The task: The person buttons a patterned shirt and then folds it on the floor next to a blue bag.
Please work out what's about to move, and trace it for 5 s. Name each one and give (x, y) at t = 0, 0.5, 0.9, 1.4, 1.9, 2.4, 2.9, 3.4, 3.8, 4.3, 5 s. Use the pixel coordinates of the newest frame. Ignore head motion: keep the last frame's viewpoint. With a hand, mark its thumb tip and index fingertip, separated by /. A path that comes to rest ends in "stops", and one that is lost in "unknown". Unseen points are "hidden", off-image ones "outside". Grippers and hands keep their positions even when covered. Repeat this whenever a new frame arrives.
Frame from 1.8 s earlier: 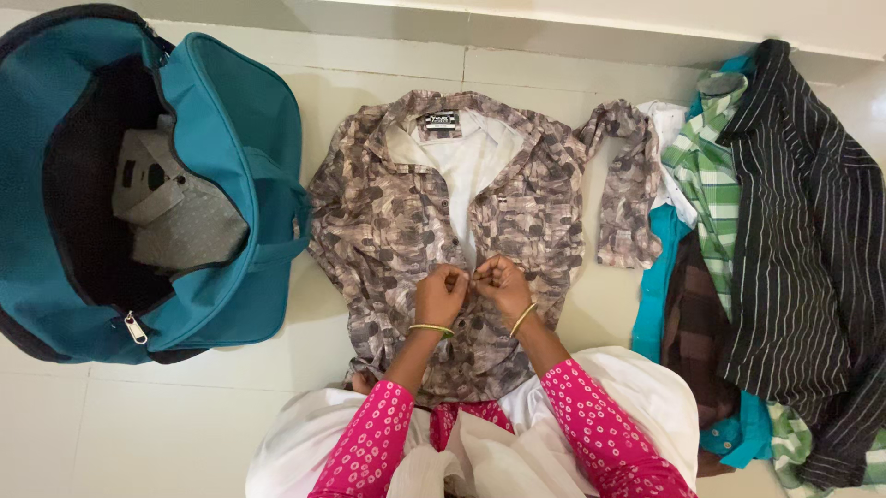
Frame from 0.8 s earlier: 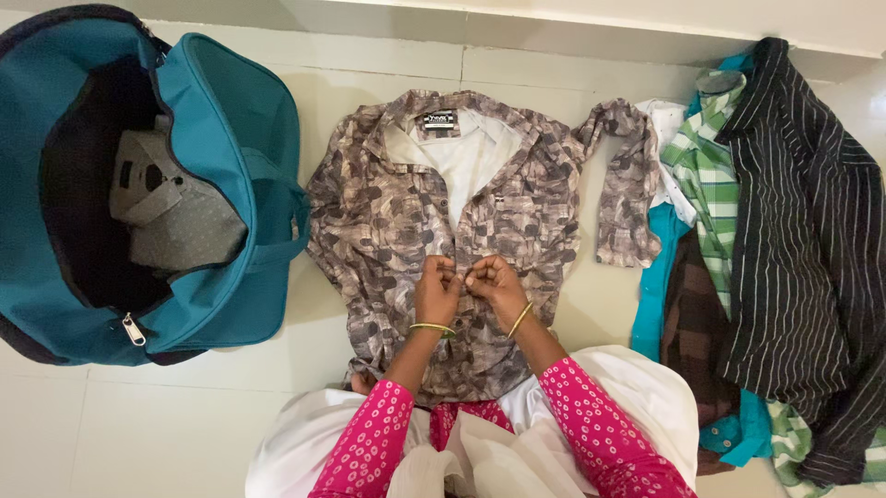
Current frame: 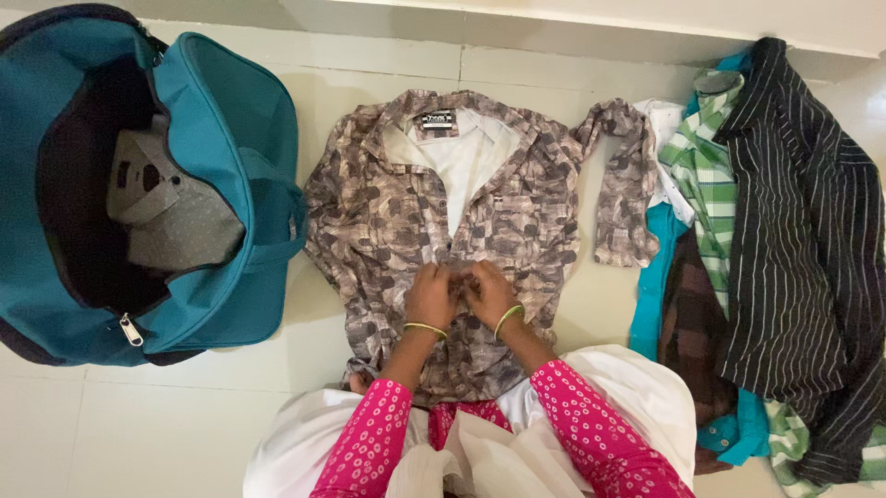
left hand: (453, 296)/(447, 275) (442, 297)/(442, 275) (449, 294)/(448, 268) (454, 307)/(454, 283) (443, 289)/(444, 274) (441, 283)/(445, 272) (449, 277)/(443, 273) (451, 283)/(450, 273) (456, 281)/(450, 271) (451, 281)/(453, 270) (456, 266)/(453, 262)
right hand: (468, 289)/(467, 274) (464, 299)/(460, 277) (470, 289)/(464, 266) (471, 307)/(466, 291) (476, 289)/(467, 261) (463, 285)/(467, 277) (473, 279)/(477, 269) (473, 279)/(479, 265) (469, 286)/(474, 269) (468, 284)/(474, 265) (470, 273)/(477, 257)

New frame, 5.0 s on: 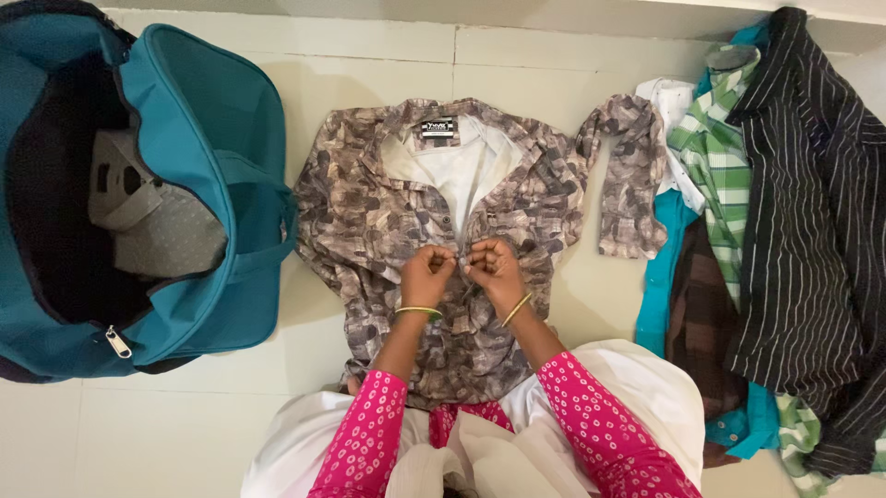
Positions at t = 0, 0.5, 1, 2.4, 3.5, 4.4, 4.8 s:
brown camouflage-patterned shirt: (451, 249) (451, 248) (452, 249) (452, 248) (450, 261) (454, 274) (455, 275)
left hand: (452, 260)/(449, 256) (455, 261)/(452, 257) (458, 264)/(456, 261) (455, 263)/(455, 259) (448, 287)/(446, 276) (444, 292)/(445, 286) (443, 275)/(448, 267)
right hand: (467, 267)/(474, 250) (467, 268)/(475, 248) (469, 266)/(476, 252) (471, 267)/(476, 255) (475, 289)/(462, 268) (460, 278)/(471, 263) (460, 279)/(470, 261)

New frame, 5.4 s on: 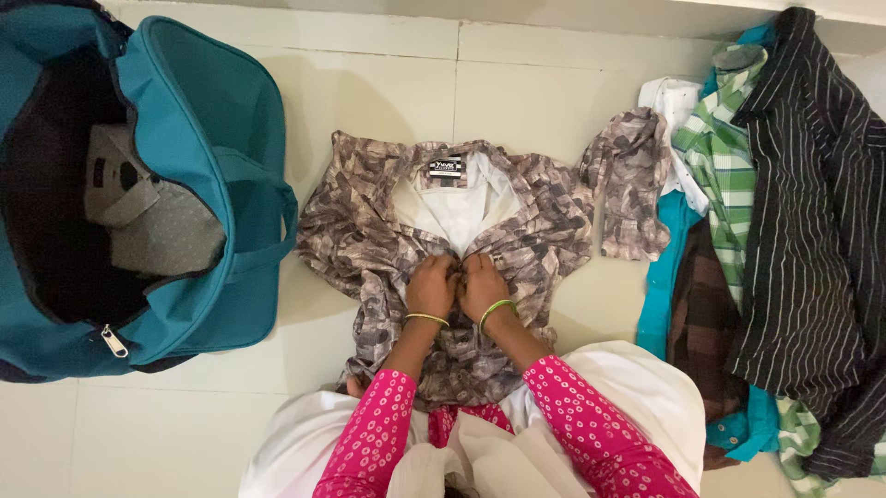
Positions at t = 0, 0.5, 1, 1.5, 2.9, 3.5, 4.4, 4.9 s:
left hand: (455, 276)/(451, 266) (451, 271)/(446, 265) (457, 268)/(453, 262) (457, 269)/(454, 264) (458, 260)/(453, 257) (455, 262)/(450, 252) (458, 287)/(461, 257) (467, 300)/(467, 284)
right hand: (463, 284)/(469, 265) (472, 278)/(470, 270) (472, 276)/(469, 267) (470, 273)/(467, 269) (468, 266)/(466, 262) (461, 272)/(461, 260) (478, 285)/(474, 256) (488, 249)/(499, 255)

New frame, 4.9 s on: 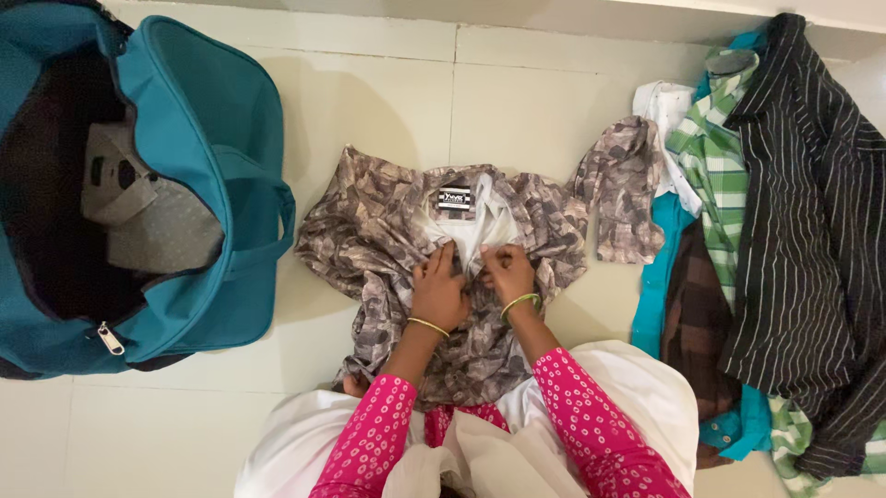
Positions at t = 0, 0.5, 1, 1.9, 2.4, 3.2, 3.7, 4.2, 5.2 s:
left hand: (463, 300)/(464, 284) (451, 266)/(452, 260) (450, 275)/(454, 270) (447, 251)/(447, 243) (452, 253)/(450, 247) (449, 252)/(446, 246) (457, 253)/(453, 249) (457, 253)/(453, 252) (417, 246)/(415, 232)
right hand: (484, 250)/(495, 255) (482, 261)/(486, 257) (472, 267)/(478, 255) (469, 262)/(472, 251) (466, 262)/(469, 252) (466, 263)/(463, 258) (467, 264)/(472, 262) (464, 267)/(466, 261) (483, 259)/(490, 245)

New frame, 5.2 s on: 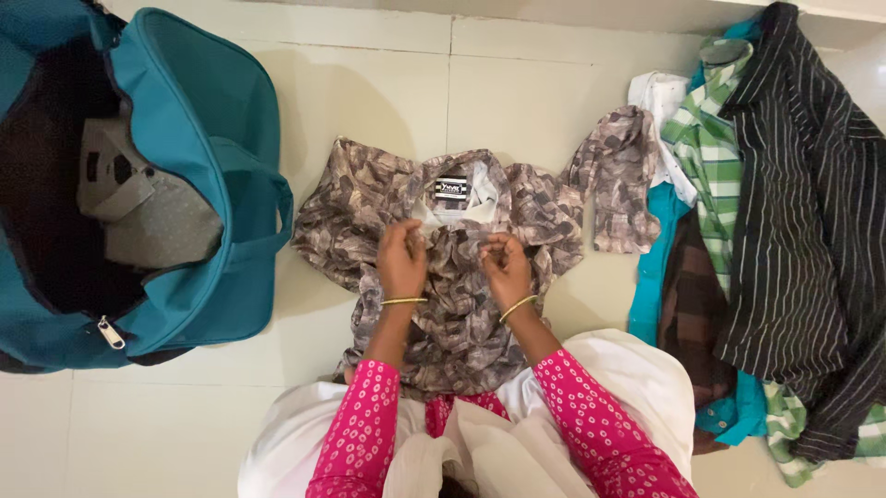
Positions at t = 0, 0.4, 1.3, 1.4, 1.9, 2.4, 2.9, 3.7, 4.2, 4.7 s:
brown camouflage-patterned shirt: (451, 277) (449, 281) (450, 274) (450, 275) (446, 271) (464, 244) (460, 246) (465, 230) (472, 227) (468, 218)
left hand: (418, 237)/(416, 224) (464, 273)/(467, 253) (453, 289)/(430, 234) (454, 288)/(431, 231) (442, 280)/(412, 226) (412, 278)/(390, 276) (431, 284)/(409, 246) (399, 281)/(384, 241) (457, 343)/(439, 274) (397, 307)/(375, 237)
right hand: (483, 251)/(489, 238) (451, 350)/(450, 312) (467, 364)/(451, 343) (464, 362)/(449, 342) (468, 351)/(450, 332) (553, 254)/(533, 234) (452, 359)/(451, 318) (582, 265)/(566, 260) (551, 298)/(553, 245) (572, 292)/(560, 225)

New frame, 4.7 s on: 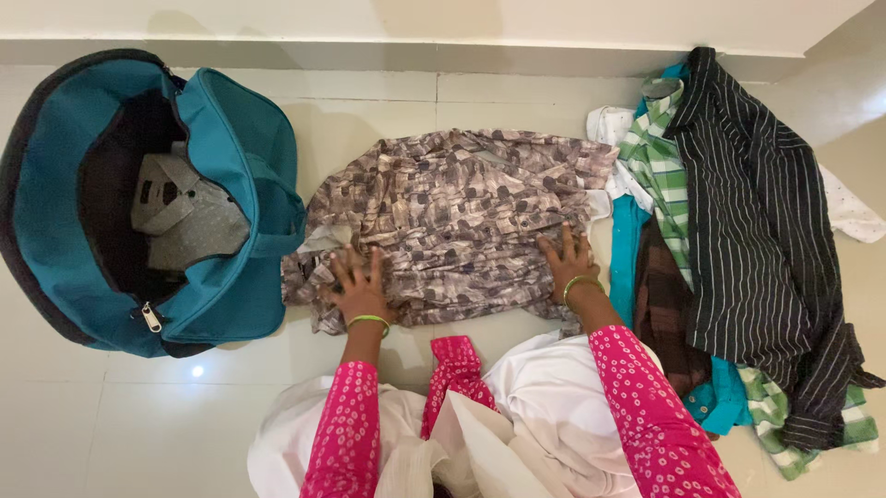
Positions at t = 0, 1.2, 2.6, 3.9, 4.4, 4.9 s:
brown camouflage-patterned shirt: (457, 232) (472, 237) (455, 149) (454, 130) (454, 164) (453, 172)
left hand: (395, 314)/(376, 249) (333, 169)/(330, 156) (395, 246)/(384, 245) (296, 148)/(307, 138) (372, 247)/(310, 223) (349, 264)/(318, 235)
right hand: (555, 298)/(540, 238) (607, 184)/(606, 169) (549, 249)/(549, 224) (663, 149)/(657, 148) (597, 255)/(592, 246) (596, 267)/(591, 265)

